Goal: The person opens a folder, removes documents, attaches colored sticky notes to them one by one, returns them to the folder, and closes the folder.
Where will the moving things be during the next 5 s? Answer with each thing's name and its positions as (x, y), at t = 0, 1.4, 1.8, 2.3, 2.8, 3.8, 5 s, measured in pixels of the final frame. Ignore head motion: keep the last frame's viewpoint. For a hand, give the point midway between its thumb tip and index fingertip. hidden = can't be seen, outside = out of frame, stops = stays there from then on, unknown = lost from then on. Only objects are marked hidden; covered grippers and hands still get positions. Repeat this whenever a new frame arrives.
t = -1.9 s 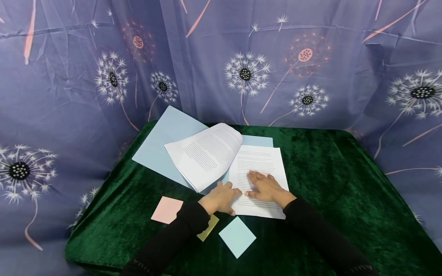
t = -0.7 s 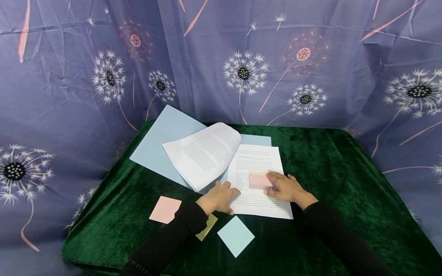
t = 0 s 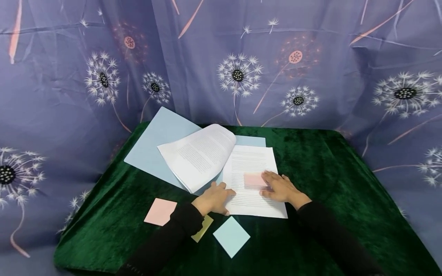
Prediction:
stapled white printed document: (232, 163) (232, 163) (232, 163) (233, 162) (233, 162) (230, 161) (221, 157)
left hand: (234, 205) (236, 206) (236, 206) (235, 207) (235, 205) (216, 186) (188, 182)
right hand: (265, 183) (298, 189) stops

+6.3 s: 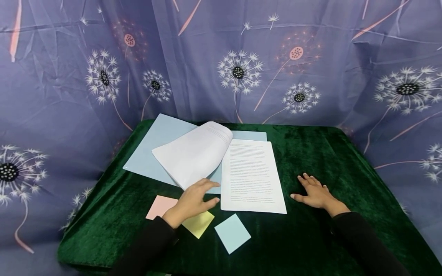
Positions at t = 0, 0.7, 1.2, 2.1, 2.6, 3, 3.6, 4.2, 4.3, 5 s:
blue sticky note pad: (233, 234) (233, 234) (233, 234) (227, 233) (225, 231) (226, 229) (237, 207) stops
left hand: (221, 192) (226, 208) (226, 208) (226, 209) (226, 209) (226, 209) (235, 207) (238, 203) stops

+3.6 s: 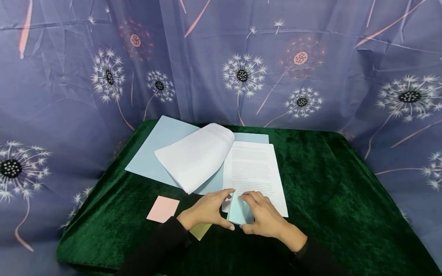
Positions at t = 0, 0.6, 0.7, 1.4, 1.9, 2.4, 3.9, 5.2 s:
single blue sticky note: hidden hidden hidden hidden (243, 204) (247, 204) (258, 203) (264, 198)
left hand: (237, 209) (240, 206) (241, 206) (240, 202) (238, 199) (236, 204) (239, 206) (235, 205)
right hand: (242, 213) (242, 210) (242, 210) (251, 206) (251, 203) (256, 201) (264, 199) (275, 194)

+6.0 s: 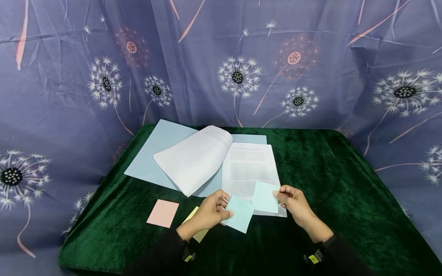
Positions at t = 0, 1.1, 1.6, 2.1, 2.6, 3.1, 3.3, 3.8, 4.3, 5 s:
blue sticky note pad: (238, 214) (238, 236) stops
single blue sticky note: (266, 197) (266, 188) (263, 180) (248, 172) (245, 174) (245, 176) (245, 177) (246, 178) (243, 180) (246, 182)
left hand: (234, 208) (233, 230) (235, 211) (235, 209) stops
right hand: (277, 193) (275, 184) (270, 175) (256, 173) (253, 175) (252, 180) (252, 185) (249, 187) (242, 182) (246, 183)

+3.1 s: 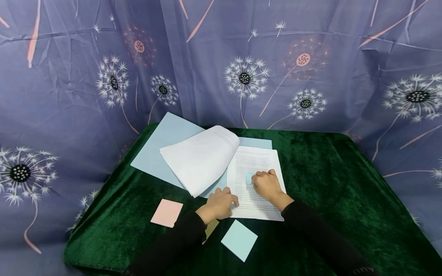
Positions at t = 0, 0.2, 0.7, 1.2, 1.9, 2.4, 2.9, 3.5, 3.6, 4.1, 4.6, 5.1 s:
single blue sticky note: (250, 178) (251, 180) (251, 180) (248, 182) (251, 185) (257, 183) (257, 183) (250, 187) (251, 187) (251, 187) (256, 184) (258, 183)
right hand: (258, 183) (257, 187) (254, 189) (247, 184) (251, 185) (264, 186) (266, 183) (247, 186) (247, 187) (249, 188) (263, 188) (268, 189)

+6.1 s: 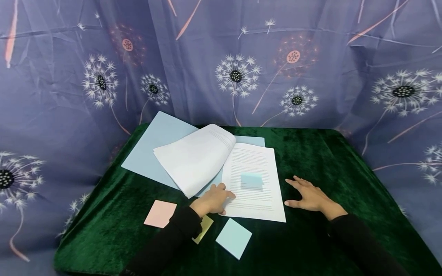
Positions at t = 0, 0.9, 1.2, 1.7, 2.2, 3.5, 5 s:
stapled white printed document: (231, 162) (231, 162) (231, 162) (229, 162) (230, 162) (230, 161) (251, 177)
left hand: (233, 206) (231, 191) (197, 175) (173, 184) (179, 181) (181, 164) (232, 192)

